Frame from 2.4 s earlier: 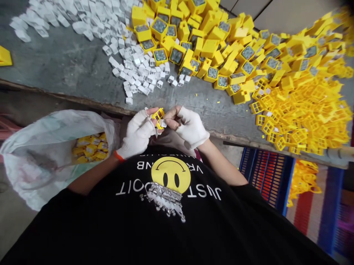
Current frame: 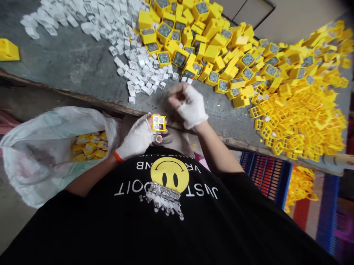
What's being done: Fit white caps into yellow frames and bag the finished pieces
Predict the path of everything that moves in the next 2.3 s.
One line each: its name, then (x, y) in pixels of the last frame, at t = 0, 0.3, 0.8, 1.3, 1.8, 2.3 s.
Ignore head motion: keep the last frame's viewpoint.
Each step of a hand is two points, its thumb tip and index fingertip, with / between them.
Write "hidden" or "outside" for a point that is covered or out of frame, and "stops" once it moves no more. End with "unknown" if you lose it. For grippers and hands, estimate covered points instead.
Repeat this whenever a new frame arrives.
yellow block housing with grey insert: (189, 73) (189, 73) (189, 73) (189, 73) (197, 66) (188, 108)
left hand: (155, 116)/(154, 117) (149, 112)/(148, 116) (158, 116)/(152, 113) (158, 123)/(152, 115) (152, 115)/(147, 113) (158, 118)/(155, 115)
right hand: (162, 102)/(162, 96) (164, 86)/(160, 82) (155, 122)/(162, 120) (155, 126)/(163, 129) (193, 74)/(194, 68) (187, 112)/(187, 103)

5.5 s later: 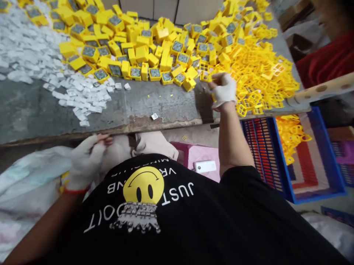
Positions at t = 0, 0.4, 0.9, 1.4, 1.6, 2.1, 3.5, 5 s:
yellow four-slot frame: hidden (146, 138) (128, 132) (126, 136) (114, 131) (112, 127) (108, 131) (107, 140)
small white cap: (154, 116) (154, 116) (156, 116) (129, 131) (118, 126) (114, 123) hidden hidden
right hand: (206, 74)/(205, 81) (150, 139)/(150, 135) (152, 121)/(155, 118) (127, 135)/(127, 133) (122, 124)/(120, 122) (119, 106)/(117, 105) (103, 131)/(117, 130) (111, 144)/(113, 143)

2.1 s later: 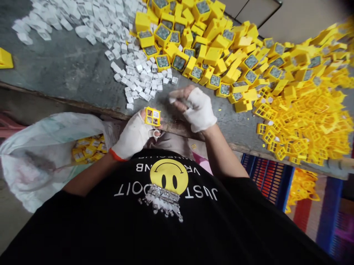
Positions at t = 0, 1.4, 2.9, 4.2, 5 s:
yellow four-slot frame: (153, 117) (152, 123) (145, 129) (155, 132) (158, 130)
small white cap: (157, 114) hidden hidden hidden (162, 127)
left hand: (144, 106)/(153, 112) (150, 124)/(144, 115) (144, 123)/(143, 120) (151, 127)/(150, 122) (156, 125)/(157, 121)
right hand: (169, 99)/(165, 97) (153, 123)/(158, 124) (148, 134)/(147, 132) (164, 140)/(161, 135) (183, 116)/(180, 113)

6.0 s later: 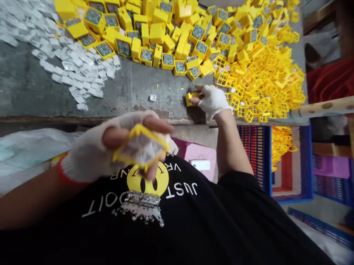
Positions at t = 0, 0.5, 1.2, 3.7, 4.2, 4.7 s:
yellow four-slot frame: (137, 149) (130, 120) (127, 127) (85, 138) hidden hidden
yellow block housing with grey insert: (192, 99) (128, 120) (125, 130) (88, 137) hidden hidden
right hand: (188, 101)/(192, 89) (138, 131)/(127, 106) (143, 132)/(119, 113) (81, 141)/(67, 126) (186, 89)/(185, 87) (212, 72)/(213, 82)

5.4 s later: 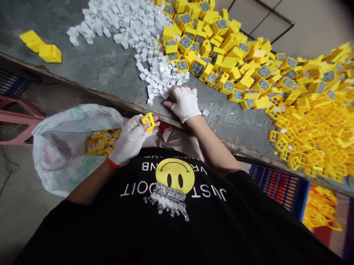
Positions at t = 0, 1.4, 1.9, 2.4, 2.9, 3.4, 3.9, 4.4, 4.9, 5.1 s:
yellow four-slot frame: (148, 122) (146, 127) (156, 125) (153, 124) (157, 128) (150, 122) (163, 128) (171, 123) (173, 122) (171, 117)
small white cap: (206, 113) (206, 113) (206, 113) (206, 113) (206, 113) (206, 113) (206, 113) (201, 112) (176, 124) (174, 120)
small white cap: hidden hidden (174, 107) (172, 107) (160, 124) (152, 118) (161, 119) (171, 119) (171, 115) (171, 113)
left hand: (151, 123)/(144, 121) (140, 117)/(147, 121) (151, 116)/(157, 119) (146, 114)/(155, 119) (154, 119)/(156, 121) (149, 118)/(148, 115) (161, 131)/(160, 119) (171, 121)/(169, 115) (172, 120)/(170, 111) (170, 116)/(168, 110)
right hand: (166, 102)/(167, 94) (161, 96)/(163, 90) (180, 104)/(176, 100) (174, 110)/(169, 107) (157, 127)/(157, 127) (169, 92)/(171, 93) (163, 127)/(170, 125) (202, 115)/(203, 112) (180, 131)/(176, 125) (215, 96)/(216, 84)

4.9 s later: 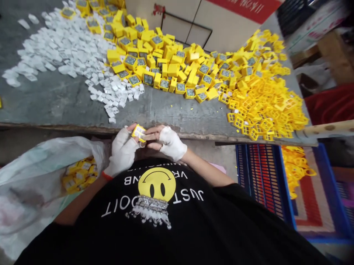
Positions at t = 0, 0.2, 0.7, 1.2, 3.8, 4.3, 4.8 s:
yellow four-slot frame: hidden hidden hidden hidden hidden (212, 98) (150, 126)
yellow four-slot frame: hidden hidden hidden hidden hidden (217, 92) (162, 120)
yellow block housing with grey insert: (181, 88) (181, 88) (174, 99) (176, 117) hidden hidden hidden
small white cap: (136, 129) (136, 127) (136, 129) (143, 132) hidden hidden hidden
right hand: (147, 141)/(144, 136) (173, 100)/(171, 90) (170, 103)/(176, 94) (185, 119)/(179, 114) (232, 105)/(229, 103) (209, 98)/(216, 102) (164, 126)/(163, 127)

